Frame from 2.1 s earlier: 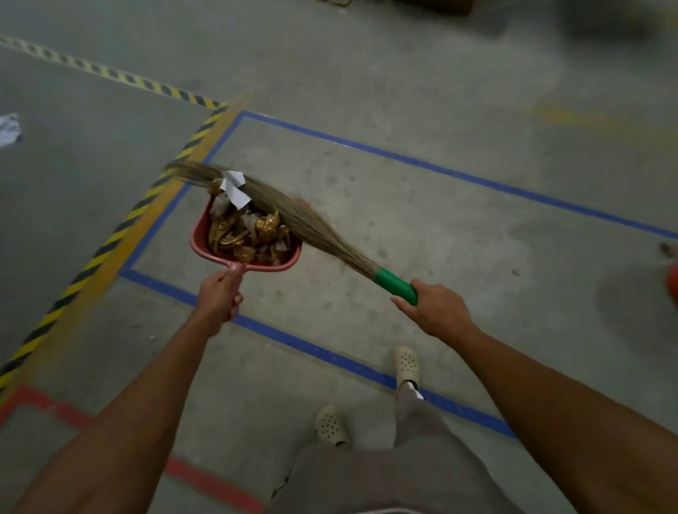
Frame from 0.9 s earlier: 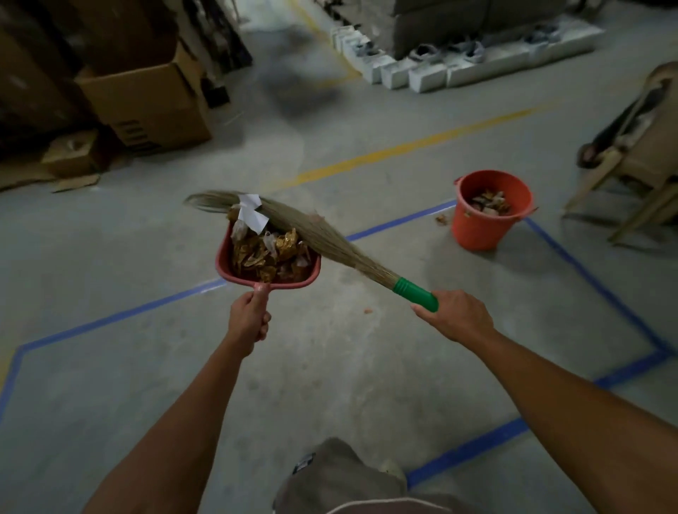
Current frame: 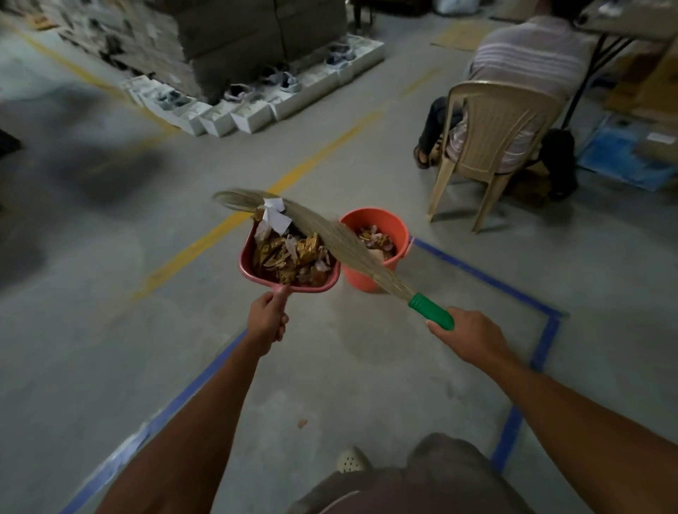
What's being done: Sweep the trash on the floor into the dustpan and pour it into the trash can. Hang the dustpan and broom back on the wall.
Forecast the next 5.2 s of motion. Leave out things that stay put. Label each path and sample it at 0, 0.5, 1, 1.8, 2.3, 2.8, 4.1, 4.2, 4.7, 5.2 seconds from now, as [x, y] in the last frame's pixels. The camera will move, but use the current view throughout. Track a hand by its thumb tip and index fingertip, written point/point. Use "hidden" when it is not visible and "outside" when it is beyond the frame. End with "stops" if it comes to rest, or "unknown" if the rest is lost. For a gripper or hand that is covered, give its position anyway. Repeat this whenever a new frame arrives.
red plastic dustpan: [289, 261] [344, 203] [367, 199] [362, 205] [358, 200] [365, 196] [473, 220] [498, 242] outside hidden
grass broom with green handle: [394, 287] [422, 232] [430, 229] [426, 229] [425, 226] [428, 217] [500, 297] [520, 329] outside hidden
pile of brown and white paper scraps: [290, 255] [335, 220] [356, 225] [373, 243] [376, 244] [376, 244] [376, 244] [376, 244] [376, 244] hidden
left hand: [286, 285]/[291, 302] [340, 216]/[338, 234] [365, 206]/[362, 222] [370, 223]/[363, 223] [361, 225]/[358, 221] [365, 206]/[359, 211] [440, 238]/[427, 247] [459, 257]/[445, 265] [576, 489]/[550, 480] outside
right hand: [428, 322]/[446, 329] [449, 259]/[464, 269] [453, 249]/[465, 257] [440, 245]/[451, 250] [438, 242]/[450, 247] [438, 237]/[449, 245] [463, 332]/[466, 344] [472, 361]/[474, 375] outside outside

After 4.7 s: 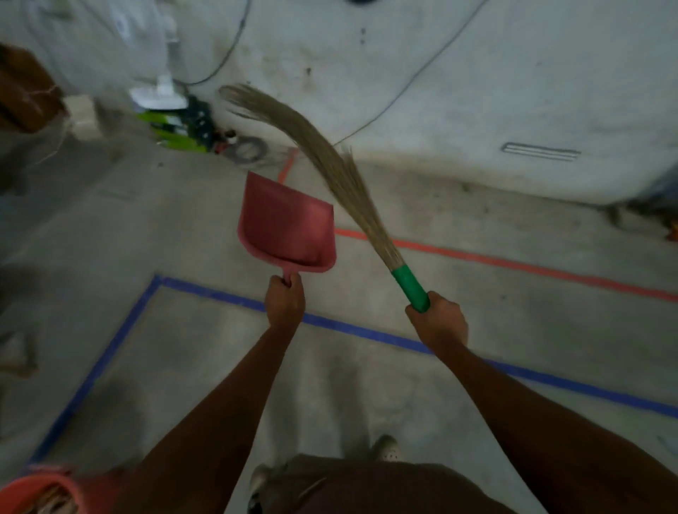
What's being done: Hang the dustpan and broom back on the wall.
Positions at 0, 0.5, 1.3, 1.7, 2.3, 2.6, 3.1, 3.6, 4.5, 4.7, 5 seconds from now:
red plastic dustpan: [287, 226] [494, 175] [663, 143] outside outside outside outside outside outside outside outside
grass broom with green handle: [387, 252] [571, 237] outside outside outside outside outside outside outside outside outside
left hand: [293, 274]/[293, 288] [477, 217]/[466, 229] [649, 153]/[613, 175] outside outside outside outside outside outside outside outside
right hand: [411, 307]/[423, 310] [573, 289]/[583, 297] outside outside outside outside outside outside outside outside outside

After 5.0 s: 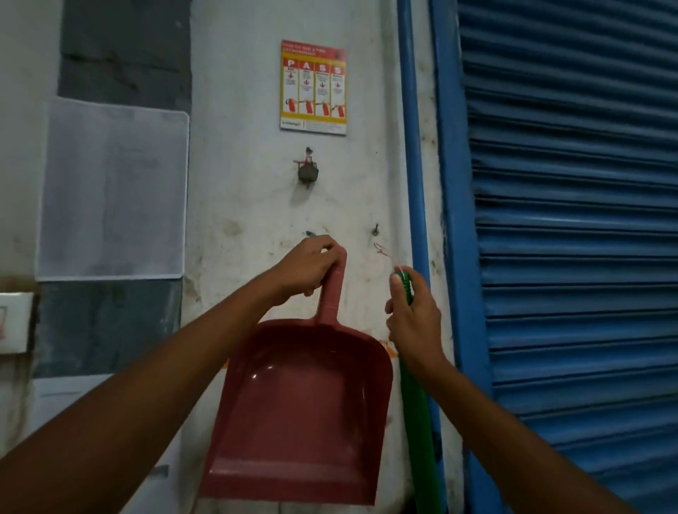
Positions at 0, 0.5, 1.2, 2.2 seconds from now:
red plastic dustpan: [304, 401] [312, 355] [315, 340] [369, 320]
grass broom with green handle: [420, 445] [396, 371] [397, 358] hidden
left hand: [337, 251]/[341, 262] [334, 232]/[340, 238] [340, 223]/[340, 231] [377, 215]/[381, 226]
right hand: [393, 276]/[391, 268] [387, 221]/[383, 236] [377, 240]/[370, 244] [376, 218]/[378, 235]

